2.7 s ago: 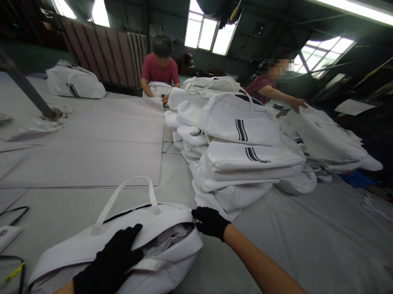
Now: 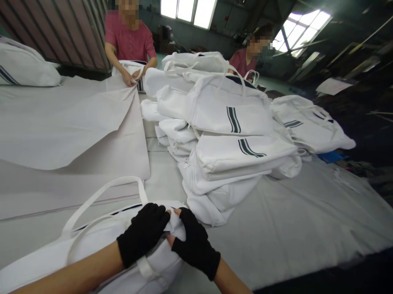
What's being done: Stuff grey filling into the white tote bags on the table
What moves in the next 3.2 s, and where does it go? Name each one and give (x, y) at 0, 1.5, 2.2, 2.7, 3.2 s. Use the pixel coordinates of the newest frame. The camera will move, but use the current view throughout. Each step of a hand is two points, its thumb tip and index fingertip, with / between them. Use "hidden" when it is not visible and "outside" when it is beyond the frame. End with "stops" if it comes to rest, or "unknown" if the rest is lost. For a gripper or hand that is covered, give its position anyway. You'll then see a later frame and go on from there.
white tote bag with grey filling: (107, 257) (122, 262) (130, 243) (127, 247) (129, 251)
left hand: (165, 223)/(170, 214) (169, 221)/(178, 214) (177, 230)/(182, 223) (172, 235)/(180, 226) unknown
right hand: (173, 233)/(178, 211) (189, 226)/(184, 211) (187, 217)/(188, 207) (187, 216)/(188, 210) (203, 223)/(197, 221)

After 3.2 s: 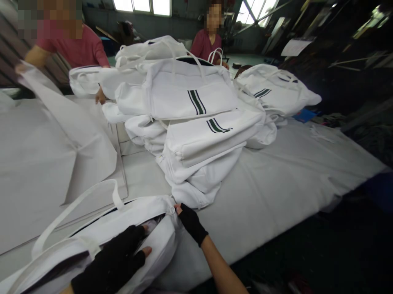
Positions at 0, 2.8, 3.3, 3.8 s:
white tote bag with grey filling: (104, 252) (90, 266) (93, 273) (84, 286)
right hand: (180, 206)/(177, 206) (167, 205)/(165, 200) (175, 199)/(172, 194) (171, 216)/(172, 215)

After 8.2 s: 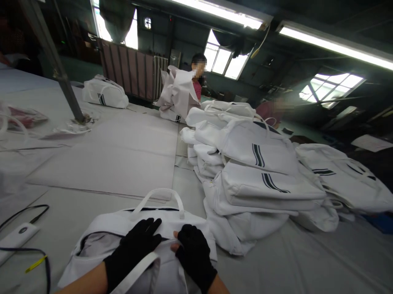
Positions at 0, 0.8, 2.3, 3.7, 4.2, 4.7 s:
white tote bag with grey filling: (141, 253) (144, 247) (143, 246) hidden hidden (140, 232)
left hand: (152, 246)/(160, 237) (160, 247)/(161, 238) (160, 246)/(161, 237) unknown
right hand: (175, 244)/(174, 232) (213, 241)/(211, 238) (216, 238)/(215, 233) unknown

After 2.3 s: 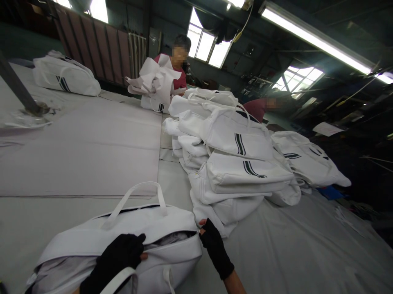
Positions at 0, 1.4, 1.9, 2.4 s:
white tote bag with grey filling: (123, 252) hidden hidden (118, 238)

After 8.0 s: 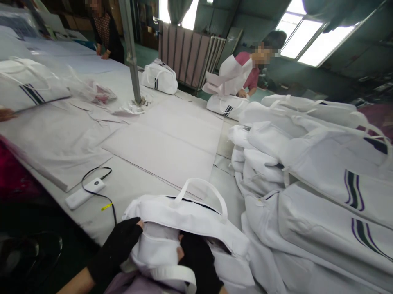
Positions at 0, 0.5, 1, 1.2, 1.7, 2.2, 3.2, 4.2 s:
white tote bag with grey filling: (184, 243) (183, 243) (185, 243) (186, 241) (182, 240) (184, 235) (174, 233) hidden
right hand: (186, 245)/(182, 235) (202, 234)/(201, 217) (198, 244)/(192, 238) (197, 239)/(193, 232) (198, 236)/(202, 218) (203, 229)/(206, 212) (217, 217)/(220, 210) unknown

